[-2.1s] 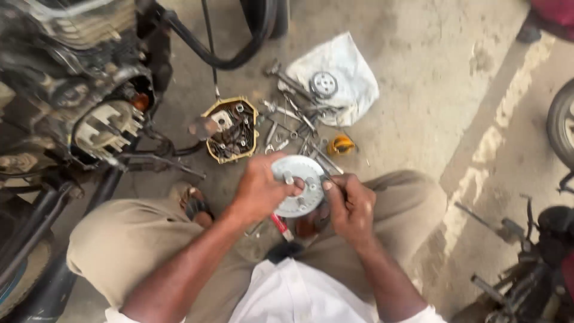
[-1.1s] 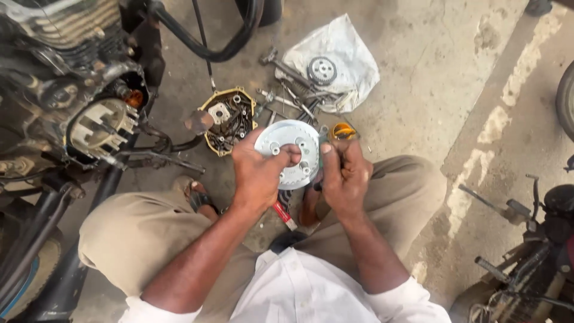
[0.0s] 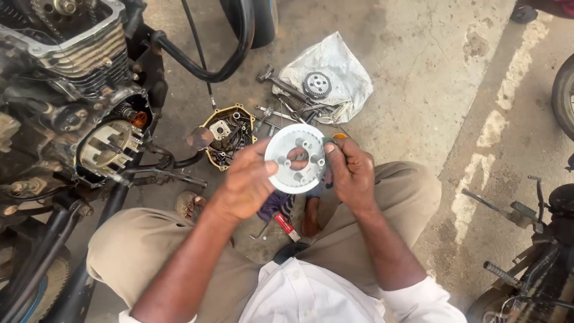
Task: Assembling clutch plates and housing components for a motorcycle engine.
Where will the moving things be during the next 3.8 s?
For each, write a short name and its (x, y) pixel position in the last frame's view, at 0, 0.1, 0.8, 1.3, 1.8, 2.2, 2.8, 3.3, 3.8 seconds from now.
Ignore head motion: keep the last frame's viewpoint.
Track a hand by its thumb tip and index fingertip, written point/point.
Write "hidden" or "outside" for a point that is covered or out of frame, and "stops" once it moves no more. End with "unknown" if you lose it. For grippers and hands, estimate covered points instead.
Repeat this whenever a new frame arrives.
silver clutch pressure plate: (297, 159) (290, 169) (294, 170) (299, 181) (300, 183) (302, 188) (301, 188) (302, 192) (301, 195)
small dark green sandpaper piece: (327, 143) (316, 146) (321, 147) (319, 155) (330, 162) (327, 170) (327, 171) (331, 179) (325, 175)
left hand: (287, 166)/(295, 140) (288, 163)/(298, 148) (300, 172)/(299, 159) (301, 176)/(302, 161) (300, 179)/(300, 168) (306, 185)/(304, 176) (304, 186)/(305, 174) (307, 188)/(307, 176) (304, 191)/(304, 181)
right hand: (332, 144)/(330, 154) (323, 146)/(322, 151) (322, 153)/(326, 154) (326, 159)/(331, 160) (332, 167)/(335, 166) (331, 171)/(332, 171) (328, 171)/(333, 170) (331, 172)/(339, 175) (327, 174)/(332, 173)

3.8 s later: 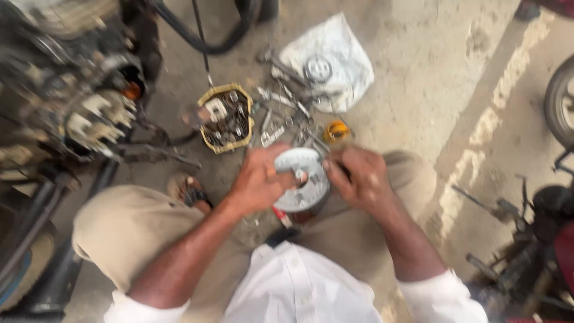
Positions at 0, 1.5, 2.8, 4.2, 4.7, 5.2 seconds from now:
silver clutch pressure plate: (299, 179) (288, 157) (292, 154) (290, 151) (291, 157) (290, 152)
small dark green sandpaper piece: (325, 160) (323, 150) (324, 143) (320, 134) stops
left hand: (303, 175)/(302, 165) (291, 153)/(289, 144) (293, 146)/(291, 135) stops
right hand: (327, 159)/(332, 158) (325, 155)/(328, 159) (329, 147)/(332, 150) (324, 129)/(326, 131) (320, 132)/(323, 131) (322, 135)/(327, 137)

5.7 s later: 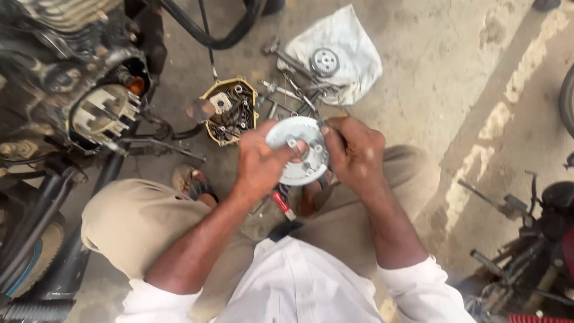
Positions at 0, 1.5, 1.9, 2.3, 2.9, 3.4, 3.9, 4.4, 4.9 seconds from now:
silver clutch pressure plate: (297, 150) (292, 145) (292, 146) (289, 143) (289, 137) (302, 151) (300, 165) (305, 175) (305, 169)
small dark green sandpaper piece: (324, 127) (327, 135) (332, 131) (321, 136) (319, 148) (330, 137) (327, 150) (320, 147) (331, 149)
left hand: (301, 153)/(299, 137) (295, 143)/(294, 133) (294, 145)/(292, 134) (293, 138)/(290, 125) (288, 125)/(282, 114) (294, 156)/(305, 138) (306, 161)/(305, 152) (308, 171)/(310, 159) (306, 170)/(309, 158)
right hand: (328, 138)/(332, 139) (329, 139)/(332, 138) (335, 138)/(338, 139) (322, 138)/(325, 139) (322, 136)/(325, 140) (335, 139)/(334, 143) (330, 151)/(334, 151) (327, 151)/(332, 148) (331, 155)/(335, 153)

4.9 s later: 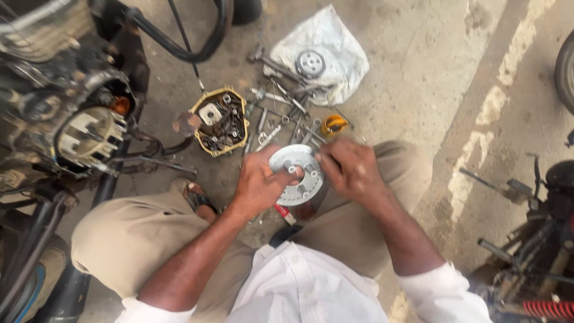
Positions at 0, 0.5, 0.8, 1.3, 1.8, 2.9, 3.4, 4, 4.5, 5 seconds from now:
silver clutch pressure plate: (294, 175) (293, 180) (292, 175) (294, 176) (296, 177) (297, 182) (295, 177) (295, 178) (289, 166) (285, 161)
small dark green sandpaper piece: (317, 153) (342, 151) (318, 157) (315, 154) (320, 157) (309, 155) (321, 159) (313, 152) stops
left hand: (295, 175)/(298, 163) (297, 174)/(295, 163) (295, 170)/(293, 161) (297, 170)/(295, 160) (297, 174)/(296, 163) (296, 178)/(300, 166) (299, 177)/(298, 165) (298, 174)/(297, 164) (290, 162)/(288, 150) (286, 158)/(285, 145)
right hand: (317, 159)/(321, 156) (334, 149)/(337, 147) (321, 160)/(321, 154) (319, 158)/(322, 155) (322, 159)/(325, 158) (317, 161)/(317, 159) (323, 165)/(324, 163) (324, 158)/(327, 159) (322, 156)/(322, 158) (318, 151)/(321, 153)

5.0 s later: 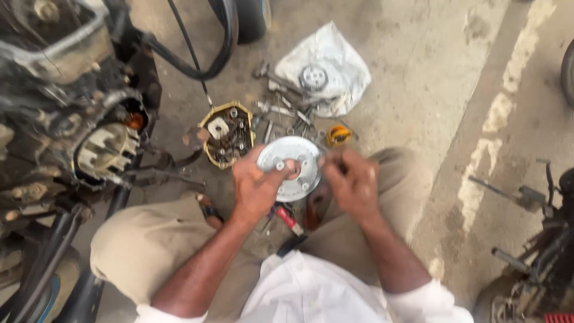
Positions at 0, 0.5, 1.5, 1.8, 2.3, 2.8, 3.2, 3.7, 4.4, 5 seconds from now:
silver clutch pressure plate: (290, 169) (294, 176) (294, 180) (289, 171) (284, 169) (277, 159) (271, 152) (281, 157) (295, 185) (305, 196)
small dark green sandpaper piece: (321, 158) (324, 166) (319, 158) (320, 165) (320, 165) (315, 161) (337, 153) (316, 145) (313, 163) (322, 169)
left hand: (291, 165)/(289, 153) (294, 168)/(291, 157) (296, 173)/(294, 161) (289, 166)/(287, 152) (286, 160)/(283, 148) (277, 152)/(274, 141) (269, 150)/(263, 136) (286, 162)/(275, 134) (295, 182)/(297, 166) (300, 189)/(307, 176)
right hand: (322, 158)/(325, 160) (326, 159)/(327, 158) (321, 157)/(324, 157) (321, 157)/(322, 158) (319, 157)/(321, 160) (317, 158)/(317, 159) (336, 158)/(334, 159) (318, 150)/(318, 144) (317, 165)/(317, 157) (319, 168)/(323, 165)

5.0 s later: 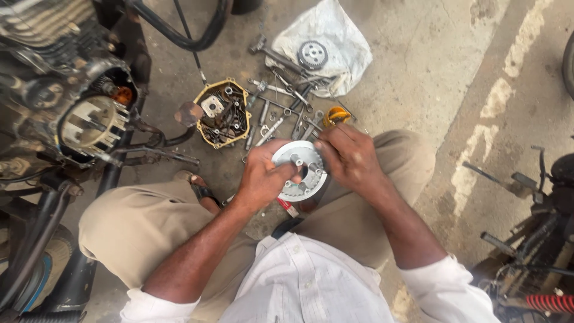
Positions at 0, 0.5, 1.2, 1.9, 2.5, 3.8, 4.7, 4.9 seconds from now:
small dark green sandpaper piece: (317, 142) (316, 143) (310, 143) (313, 153) (315, 149) (315, 146) (325, 157) (320, 153)
right hand: (315, 141)/(318, 138) (323, 147)/(325, 140) (316, 144)/(320, 141) (320, 154)/(322, 151) (319, 153)/(324, 153) (320, 153)/(325, 152) (327, 161)/(329, 157) (323, 154)/(324, 149)

